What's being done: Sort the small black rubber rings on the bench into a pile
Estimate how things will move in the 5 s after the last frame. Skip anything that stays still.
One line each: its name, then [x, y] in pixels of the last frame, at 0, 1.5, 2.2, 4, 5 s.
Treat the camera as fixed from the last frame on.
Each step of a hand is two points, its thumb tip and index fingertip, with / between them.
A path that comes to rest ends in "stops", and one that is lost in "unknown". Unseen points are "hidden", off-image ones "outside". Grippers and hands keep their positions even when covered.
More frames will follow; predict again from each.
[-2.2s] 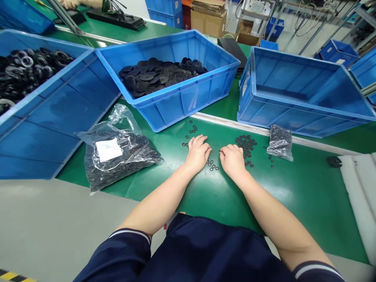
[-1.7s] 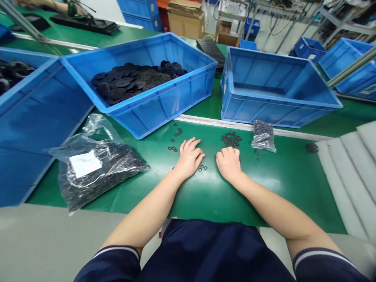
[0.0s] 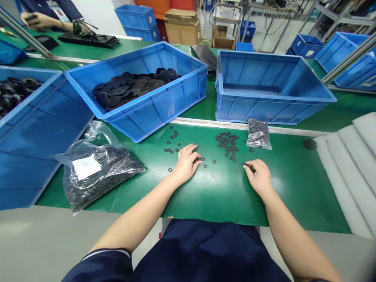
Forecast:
left hand: [200, 161]/[199, 160] [205, 167]/[206, 165] [194, 169]/[197, 165] unknown
right hand: [245, 165]/[246, 164] [252, 153]/[251, 154] [207, 205]/[205, 196] [222, 155]/[219, 152] [245, 146]/[243, 142]

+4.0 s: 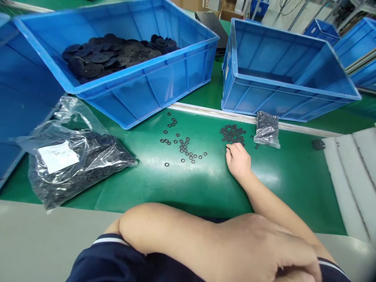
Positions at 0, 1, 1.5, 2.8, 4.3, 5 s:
right hand: [228, 151]/[224, 148] [252, 143]/[250, 138] [252, 149]/[247, 146] [221, 158]/[218, 158] [248, 148]/[245, 146] [217, 156]/[214, 156]

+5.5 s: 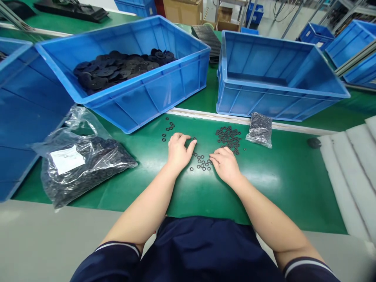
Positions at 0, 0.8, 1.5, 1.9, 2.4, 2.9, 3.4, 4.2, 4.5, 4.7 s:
small black rubber ring: [210, 160] [224, 148] hidden hidden hidden hidden hidden hidden hidden hidden
small black rubber ring: hidden [212, 163] [212, 163] [213, 163] [223, 149] hidden hidden hidden hidden hidden
right hand: [211, 158]/[208, 158] [226, 154]/[223, 152] [227, 152]/[226, 152] [213, 163]/[211, 164] [222, 155]/[221, 156] [247, 149]/[245, 149] [251, 147]/[248, 147] [219, 159]/[217, 160] [209, 162]/[208, 163] [209, 162]/[208, 163]

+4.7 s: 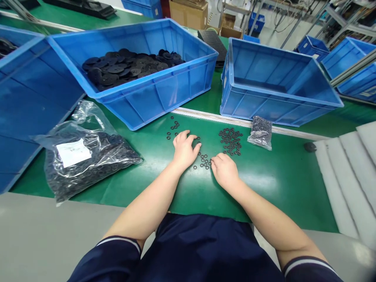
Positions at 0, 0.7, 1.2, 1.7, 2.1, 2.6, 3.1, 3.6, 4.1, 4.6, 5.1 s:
left hand: [199, 144]/[196, 138] [198, 145]/[196, 138] [198, 145]/[197, 138] [199, 144]/[197, 138] [204, 147]/[198, 136] [204, 157]/[203, 156] [205, 161]/[205, 160] [226, 165]/[223, 167] [219, 155]/[217, 156] [226, 168]/[223, 169] [212, 151]/[210, 146]
right hand: [212, 161]/[210, 163] [223, 158]/[219, 151] [230, 149]/[235, 142] [261, 145]/[262, 141] [261, 141]/[261, 141] [256, 155]/[255, 153] [253, 158]/[252, 153] [253, 158]/[250, 158] [250, 158]/[248, 157] stops

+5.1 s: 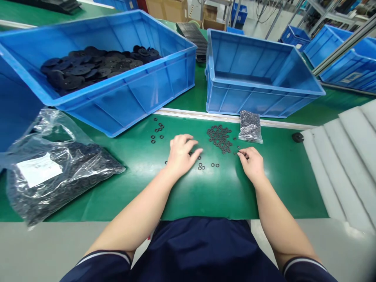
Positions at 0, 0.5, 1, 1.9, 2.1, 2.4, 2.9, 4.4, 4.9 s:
small black rubber ring: [217, 165] [216, 165] [221, 154] hidden hidden hidden hidden hidden hidden
left hand: [201, 151]/[198, 146] [185, 137]/[181, 134] [183, 137]/[180, 134] [187, 156]/[175, 138] [193, 154]/[182, 134] [197, 146]/[185, 128] [192, 142]/[184, 131] [186, 140]/[182, 132] [186, 140]/[183, 133]
right hand: [239, 153]/[237, 154] [217, 166]/[216, 166] [220, 160]/[215, 158] [246, 149]/[245, 150] [245, 151]/[245, 151] [225, 163]/[224, 163] [213, 167]/[210, 167] [204, 169]/[202, 170] [209, 164]/[207, 164]

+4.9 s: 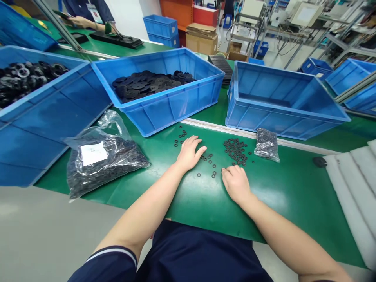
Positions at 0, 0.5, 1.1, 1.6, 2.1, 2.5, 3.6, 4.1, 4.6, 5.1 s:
right hand: [223, 173]/[221, 173] [255, 162]/[254, 162] [218, 174]/[215, 174] [216, 176]/[214, 174] [231, 160]/[229, 158] [225, 149]/[240, 138] [264, 150]/[268, 150] [263, 158]/[268, 155] [263, 158]/[264, 156] [257, 173]/[256, 169]

